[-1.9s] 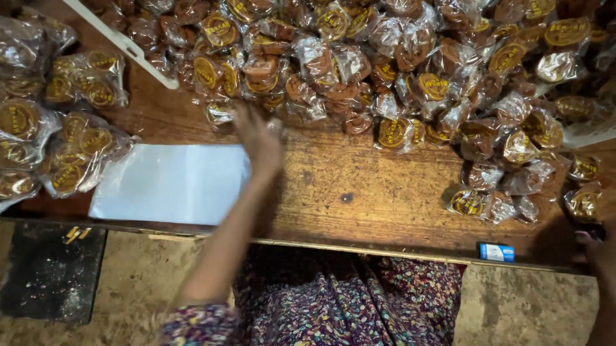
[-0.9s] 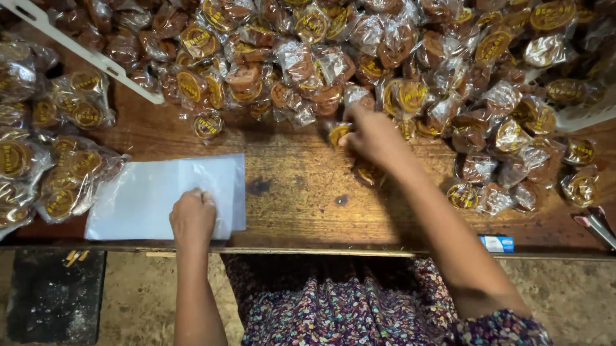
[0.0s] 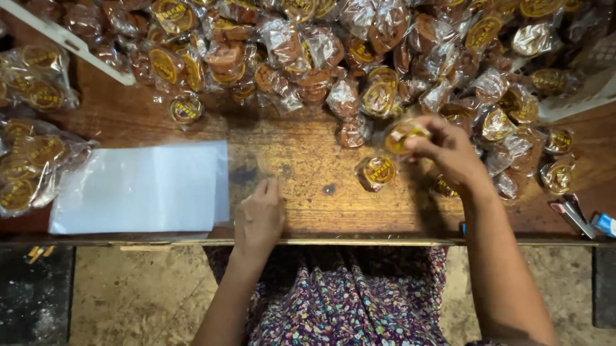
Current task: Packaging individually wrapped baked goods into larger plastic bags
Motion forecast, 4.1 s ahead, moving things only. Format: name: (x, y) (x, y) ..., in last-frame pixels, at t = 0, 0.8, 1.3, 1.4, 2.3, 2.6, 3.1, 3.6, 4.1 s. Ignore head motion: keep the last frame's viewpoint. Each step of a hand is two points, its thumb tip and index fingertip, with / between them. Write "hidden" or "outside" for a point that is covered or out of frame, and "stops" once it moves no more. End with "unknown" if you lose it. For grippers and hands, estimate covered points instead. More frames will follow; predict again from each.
clear plastic bag: (193, 183) (260, 173) (268, 180) (270, 182) (269, 164) stops
wrapped brown cake with yellow label: (376, 171) (341, 171) (338, 223) (334, 219) (296, 172) (298, 171) (296, 170) (297, 170) (278, 158)
wrapped brown cake with yellow label: hidden hidden (384, 179) (384, 179) (375, 177) (340, 120) (346, 152) (335, 194) (297, 184)
left hand: (273, 205)/(278, 195) (273, 202)/(276, 190) (308, 222)/(309, 181) (313, 227)/(312, 178) (305, 218)/(314, 182) (303, 222)/(313, 182) (304, 221)/(315, 181) (313, 224)/(324, 179) (323, 229)/(342, 186)
right hand: (403, 144)/(408, 126) (347, 188)/(343, 150) (350, 217)/(320, 187) (346, 217)/(317, 186) (383, 196)/(391, 164) (340, 136)/(349, 108) (355, 164)/(354, 134) (320, 200)/(317, 187) (327, 203)/(319, 200)

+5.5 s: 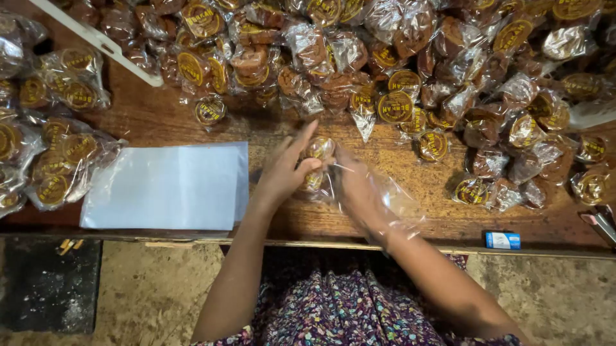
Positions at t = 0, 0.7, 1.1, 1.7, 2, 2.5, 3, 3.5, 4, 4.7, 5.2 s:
clear plastic bag: (356, 187) (354, 177) (367, 191) (330, 188) (315, 177) (314, 181) (315, 177) (311, 174) (314, 182) (316, 182) (319, 180)
wrapped brown cake with yellow label: (320, 150) hidden hidden hidden (301, 141) stops
wrapped brown cake with yellow label: (313, 180) hidden hidden hidden (279, 161) stops
wrapped brown cake with yellow label: (395, 108) (395, 108) (395, 108) (394, 126) (393, 135) (392, 152) (386, 139) (381, 154) (426, 183) (497, 185) (426, 190)
wrapped brown cake with yellow label: (363, 103) (363, 103) (363, 103) (360, 107) (360, 118) (370, 151) (370, 151) (373, 158) (407, 179) (418, 178) (409, 182)
left hand: (318, 165)/(312, 130) (334, 153)/(324, 143) (338, 147)/(323, 144) (318, 141)/(310, 134) (380, 232)/(363, 202) (350, 238)/(338, 210) (341, 226)/(344, 231) (350, 222)/(359, 211) (394, 199)/(407, 157) (404, 191)/(418, 171) (402, 191)/(410, 165)
right hand: (328, 169)/(326, 170) (341, 204)/(328, 185) (445, 179)/(433, 186) (355, 125)/(368, 101) (359, 130)/(370, 112) (392, 167)/(397, 143) (389, 141)/(392, 126) (380, 159)/(388, 143) (418, 197)/(423, 170) (503, 194)/(495, 175) (426, 190)/(425, 174)

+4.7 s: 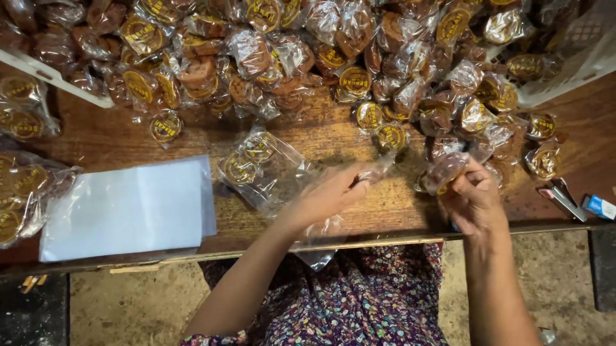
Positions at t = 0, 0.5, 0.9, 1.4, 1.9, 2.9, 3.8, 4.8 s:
wrapped brown cake with yellow label: (446, 173) (379, 185) (372, 174) (336, 253) (292, 211) hidden (278, 183) (278, 183)
wrapped brown cake with yellow label: (391, 137) (391, 137) (391, 137) (391, 137) (391, 137) (391, 137) (418, 139) (301, 219)
wrapped brown cake with yellow label: (373, 173) (362, 178) (346, 213) (324, 261) hidden hidden hidden hidden
left hand: (364, 187)/(376, 165) (359, 187)/(363, 161) (322, 252)/(312, 232) (325, 255)/(301, 207) (322, 240)/(326, 212) (292, 184)/(294, 159) (357, 225)/(365, 202) (332, 246)/(338, 213)
right hand: (455, 180)/(448, 162) (382, 184)/(381, 168) (386, 186)/(377, 153) (339, 245)/(310, 215) (295, 210)/(293, 190) (329, 235)/(320, 217) (417, 147)/(435, 119) (305, 219)/(303, 198)

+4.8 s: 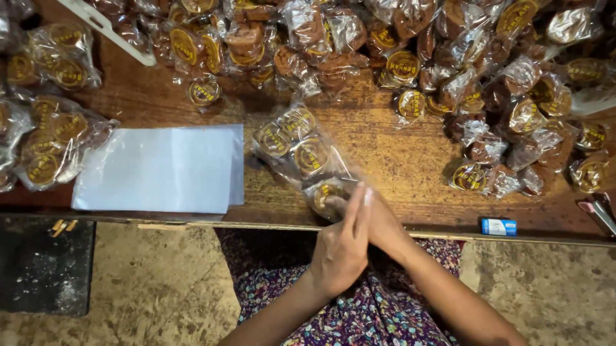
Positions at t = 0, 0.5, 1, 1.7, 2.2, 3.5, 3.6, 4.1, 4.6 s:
clear plastic bag: (308, 163) (318, 170) (317, 172) (310, 169) (309, 161) (323, 155) stops
wrapped brown cake with yellow label: (272, 140) (270, 146) (273, 147) (276, 147) (276, 147) (285, 153) (285, 151) (283, 154) (282, 156)
wrapped brown cake with yellow label: (311, 156) (311, 156) (311, 156) (311, 156) (311, 156) (328, 142) (326, 141) (325, 144) hidden
wrapped brown cake with yellow label: (469, 177) (469, 177) (467, 177) (449, 145) (375, 203) (358, 162) hidden hidden hidden
left hand: (356, 228)/(367, 195) (339, 165)/(328, 130) (343, 163)/(326, 133) (376, 226)/(371, 192) (340, 224)/(364, 173) (363, 183)/(365, 151) (363, 184)/(365, 152) (361, 183)/(365, 151) (369, 195)/(363, 152)
right hand: (332, 197)/(330, 177) (334, 196)/(327, 186) (463, 192)/(477, 175) (443, 154)/(463, 131) (367, 204)/(361, 179) (364, 183)/(372, 174) (356, 180)/(361, 170) (359, 168)/(357, 164) (334, 184)/(339, 175)

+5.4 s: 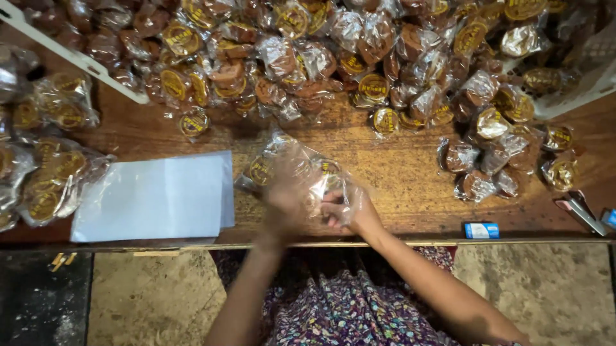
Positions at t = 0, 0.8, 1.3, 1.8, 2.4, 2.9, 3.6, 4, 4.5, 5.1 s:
clear plastic bag: (300, 181) (312, 177) (303, 172) (309, 172) (306, 168) (308, 157) (335, 173) (334, 181) (348, 178) (335, 193)
wrapped brown cake with yellow label: (260, 171) (267, 187) (266, 186) hidden hidden hidden hidden hidden hidden hidden
wrapped brown cake with yellow label: (329, 179) hidden hidden (326, 156) (324, 162) (322, 169) hidden hidden hidden hidden
left hand: (310, 184)/(304, 161) (340, 197)/(336, 158) (343, 191)/(336, 154) (338, 141)/(330, 150) (339, 137)/(341, 142) (327, 145)/(323, 128) (323, 179)/(323, 171) (308, 169)/(317, 180) (338, 192)/(333, 187) (337, 192)/(336, 178)
right hand: (321, 206)/(325, 193) (349, 188)/(352, 167) (343, 168)/(330, 148) (352, 164)/(350, 154) (355, 137)/(328, 139) (353, 116)/(325, 117) (364, 175)/(361, 159) (379, 190)/(368, 191) (377, 192)/(367, 139) (338, 181)/(349, 179)

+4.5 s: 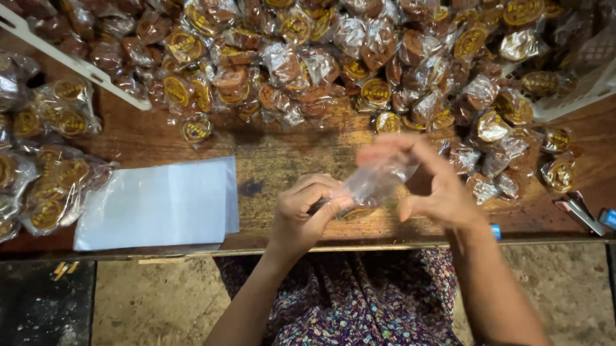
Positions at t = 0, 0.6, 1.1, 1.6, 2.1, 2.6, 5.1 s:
clear plastic bag: (358, 190) (344, 204) (344, 195) (347, 208) (346, 206) (352, 208) hidden
left hand: (347, 203)/(342, 198) (346, 202)/(346, 189) (352, 210)/(335, 209) (350, 203)/(337, 195) (341, 204)/(331, 198) (344, 212)/(344, 210) (146, 94)/(147, 88)
right hand: (389, 205)/(378, 153) (347, 192)/(357, 189) (367, 169)/(359, 173) (366, 201)/(354, 191) (348, 218)/(350, 194) (359, 208)/(358, 201) unknown

